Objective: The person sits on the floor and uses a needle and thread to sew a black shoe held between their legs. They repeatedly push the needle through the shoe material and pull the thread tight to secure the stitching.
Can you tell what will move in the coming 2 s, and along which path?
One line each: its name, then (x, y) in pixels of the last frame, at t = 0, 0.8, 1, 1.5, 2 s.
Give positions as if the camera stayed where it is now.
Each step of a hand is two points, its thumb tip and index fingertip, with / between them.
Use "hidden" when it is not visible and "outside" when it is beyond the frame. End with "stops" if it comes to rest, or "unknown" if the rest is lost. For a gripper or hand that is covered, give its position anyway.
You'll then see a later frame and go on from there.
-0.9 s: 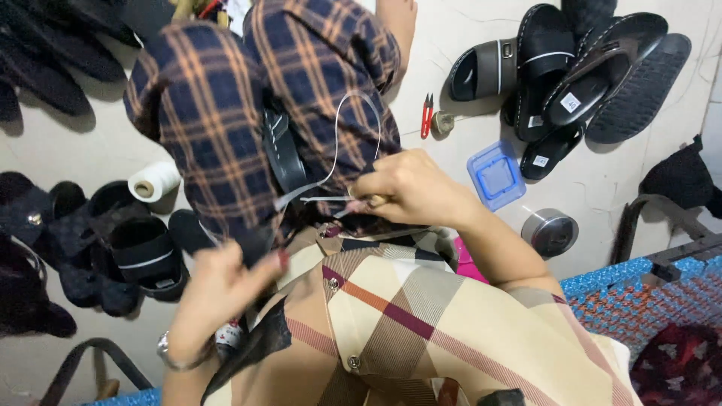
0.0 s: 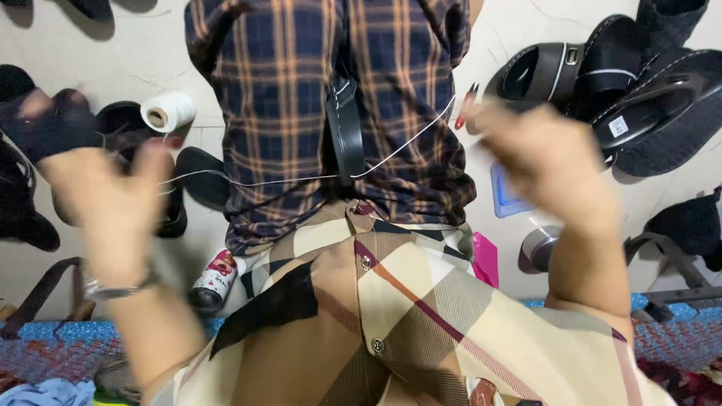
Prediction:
sewing awl needle: (487, 135) (371, 158) (350, 155) (365, 159) (439, 190)
left hand: (172, 156)/(115, 152) (361, 184)/(338, 119) (352, 183)/(312, 113) (334, 190)/(325, 175) (329, 202)/(286, 160)
right hand: (513, 154)/(472, 109) (403, 180)/(363, 148) (365, 173)/(352, 149) (376, 173)/(376, 162) (412, 209)/(415, 165)

